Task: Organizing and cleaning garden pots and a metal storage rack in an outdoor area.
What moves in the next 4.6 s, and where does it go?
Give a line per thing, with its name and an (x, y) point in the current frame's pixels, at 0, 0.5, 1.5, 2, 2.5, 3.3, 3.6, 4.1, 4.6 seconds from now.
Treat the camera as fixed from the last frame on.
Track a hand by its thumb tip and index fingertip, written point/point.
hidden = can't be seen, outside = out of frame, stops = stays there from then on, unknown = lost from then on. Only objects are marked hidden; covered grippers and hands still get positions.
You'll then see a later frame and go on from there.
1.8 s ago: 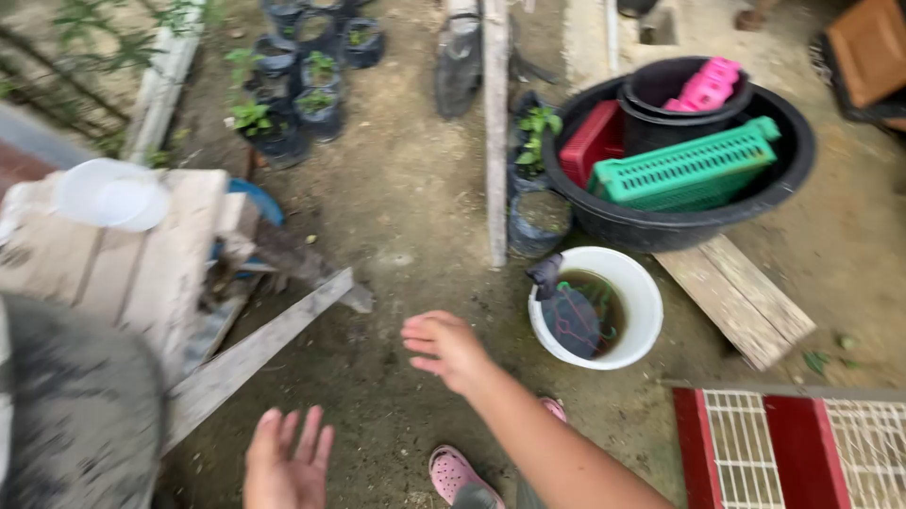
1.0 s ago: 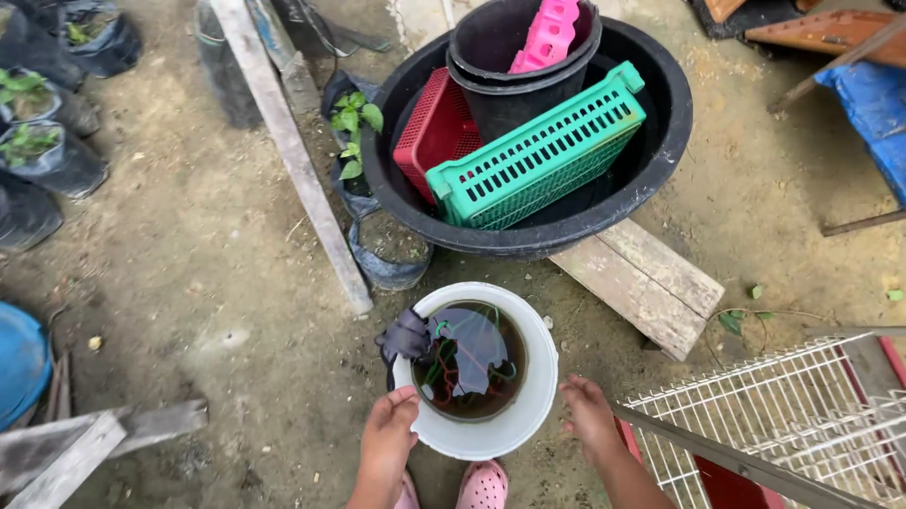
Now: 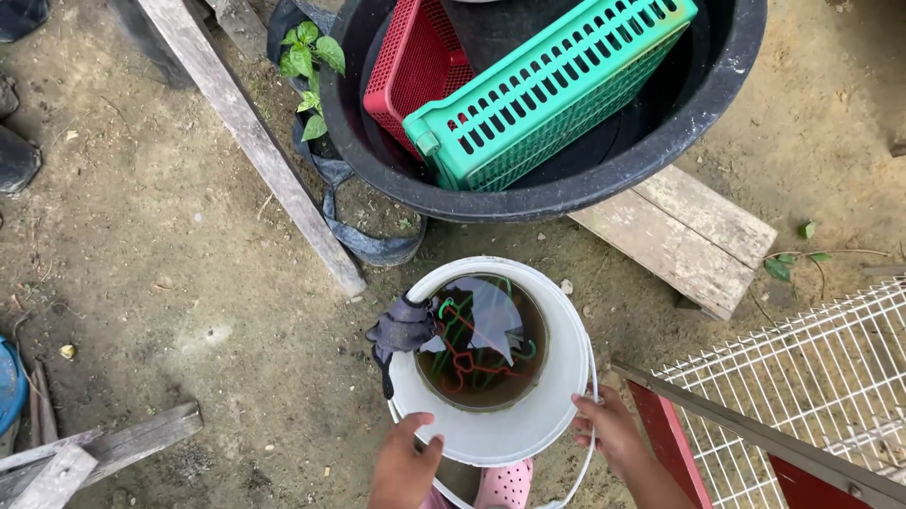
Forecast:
white plastic bucket: (488, 361) (492, 366) (353, 361) (180, 365) outside outside outside stops
left hand: (438, 438)/(427, 417) (512, 495)/(503, 470) (248, 410)/(248, 410) outside outside outside outside outside unknown
right hand: (575, 397)/(589, 389) (625, 400)/(588, 397) (479, 390)/(496, 386) (315, 388)/(331, 395) (64, 294)/(84, 274) outside outside outside unknown

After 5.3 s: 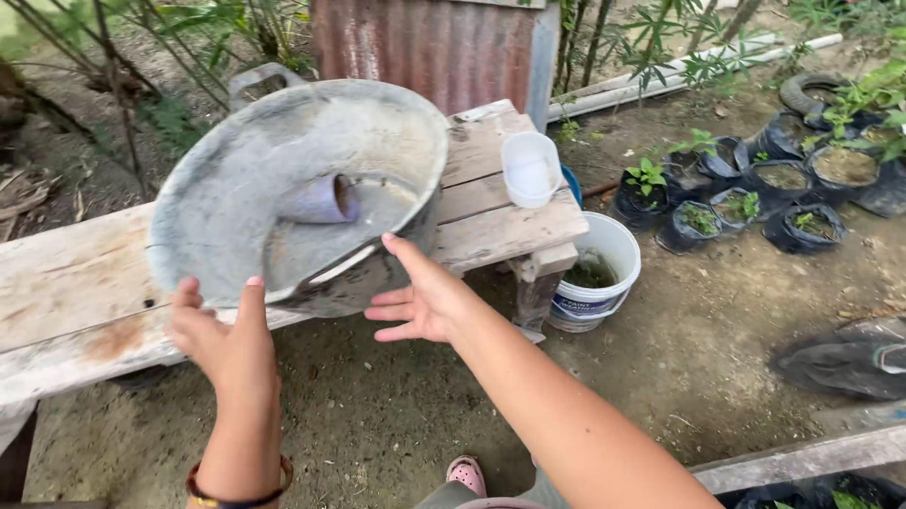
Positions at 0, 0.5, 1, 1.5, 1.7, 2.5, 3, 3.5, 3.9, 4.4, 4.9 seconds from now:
grey two-handled tub: (304, 198) (315, 193) (368, 273) (687, 150) (792, 178) (658, 199) (615, 193) stops
purple plastic cup: (319, 199) (314, 195) (363, 243) (654, 129) (751, 164) (643, 197) hidden hidden hidden hidden hidden
left hand: (256, 282)/(192, 281) (280, 286)/(232, 294) (233, 362)/(230, 362) (510, 230)/(494, 205) (550, 213)/(543, 205) (542, 228)/(534, 225) (559, 238)/(551, 233) (575, 248)/(568, 243) (578, 247)/(572, 241) (624, 278)/(618, 267) (682, 260)/(677, 251)
right hand: (387, 236)/(405, 255) (341, 253)/(364, 246) (540, 342)/(520, 304) (841, 316)/(808, 280) (872, 296)/(852, 271) (691, 233)/(686, 234) (673, 272)/(679, 273) (686, 290)/(682, 285) (687, 287)/(680, 282) (779, 349)/(775, 333) (781, 346)/(770, 335)

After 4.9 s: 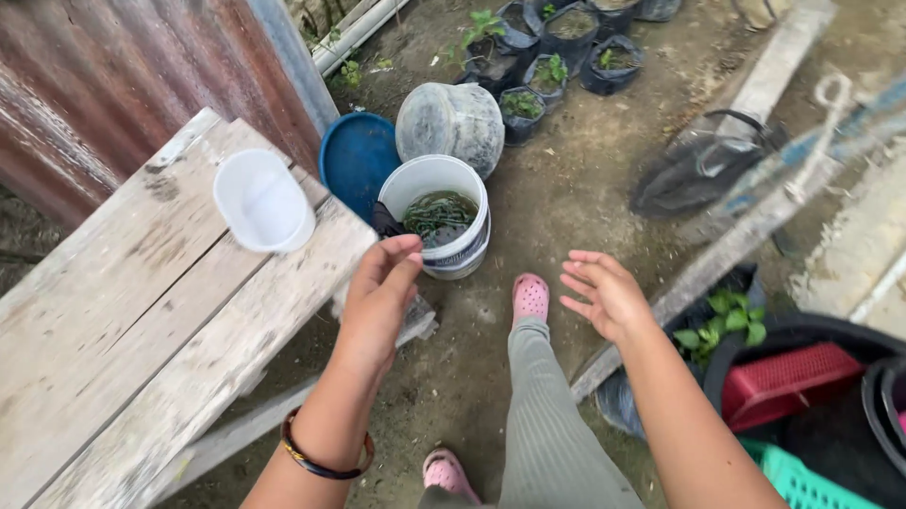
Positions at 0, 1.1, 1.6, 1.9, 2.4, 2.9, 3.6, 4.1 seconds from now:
grey two-handled tub: (450, 127) (450, 127) (382, 108) (372, 117) (417, 192) (483, 147) stops
left hand: (415, 258)/(416, 243) (401, 173)/(400, 171) (381, 207)/(376, 204) (375, 197)/(366, 197) (402, 156)/(393, 147) (446, 177)/(440, 172) (765, 370)/(771, 325) unknown
right hand: (580, 267)/(573, 255) (491, 109)/(501, 120) (396, 99)/(397, 100) (407, 102)/(411, 93) (492, 223)/(490, 219) (529, 214)/(527, 210) (779, 416)/(741, 385) (728, 417)/(756, 410)

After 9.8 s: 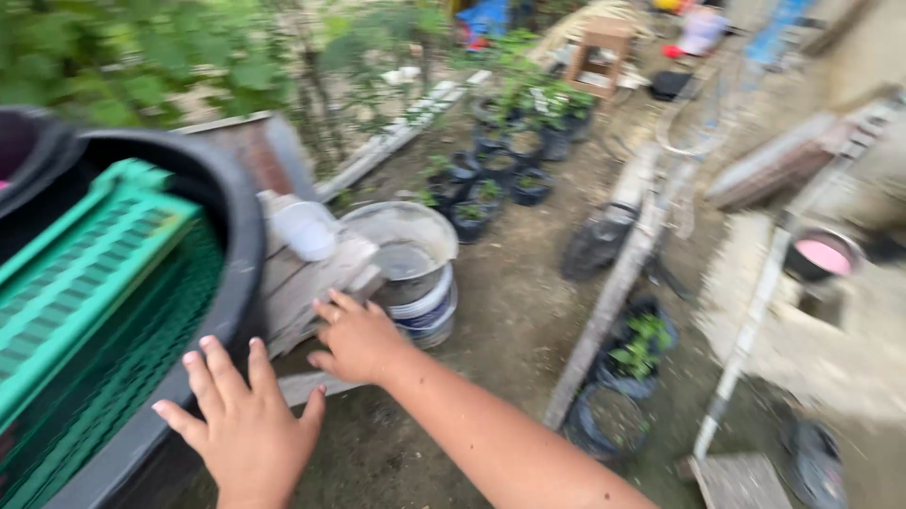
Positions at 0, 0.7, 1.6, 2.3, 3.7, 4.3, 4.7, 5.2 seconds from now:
small wooden stool: hidden outside outside outside outside (737, 362) (617, 328) (562, 276)
left hand: (322, 392)/(245, 339) (544, 343)/(546, 339) (884, 429)/(869, 365) (757, 341)/(752, 360) (746, 414)/(715, 404) (792, 365)/(698, 337) (613, 354)/(593, 350) (545, 296)/(529, 292)
right hand: (313, 361)/(310, 326) (678, 333)/(609, 296) outside/(901, 370) outside/(850, 502) outside (775, 468)/(738, 456) (648, 425)/(633, 419) (569, 382)/(562, 381)

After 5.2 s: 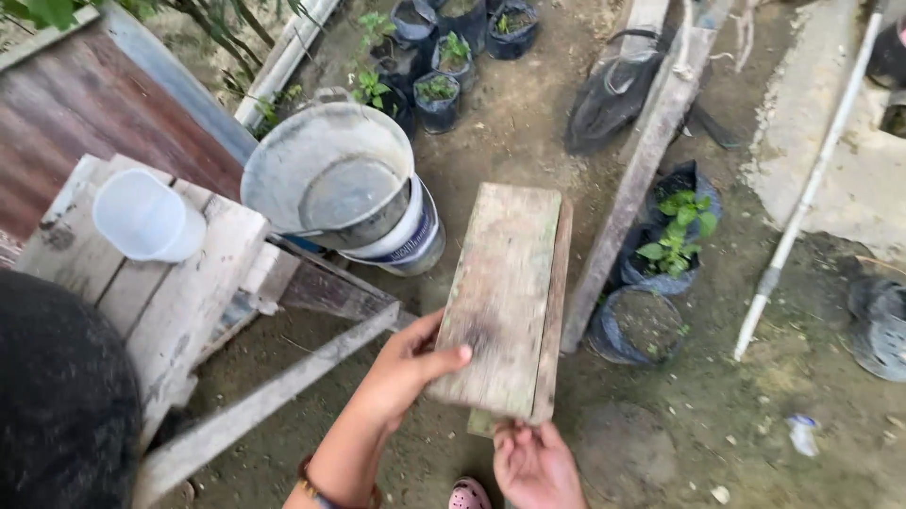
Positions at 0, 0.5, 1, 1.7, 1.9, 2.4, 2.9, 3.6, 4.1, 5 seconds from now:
small wooden stool: (503, 304) (397, 334) (360, 309) (419, 404) (419, 404) (419, 404) hidden hidden hidden hidden
left hand: (468, 356)/(462, 319) (371, 359)/(332, 334) (329, 356)/(306, 308) (506, 399)/(515, 360) (563, 386)/(624, 431) (813, 440)/(820, 422) outside outside outside outside
right hand: (544, 412)/(531, 419) (424, 400)/(413, 408) (355, 383)/(353, 384) (607, 428)/(571, 369) (565, 496)/(597, 403) (760, 474)/(764, 458) outside outside outside outside

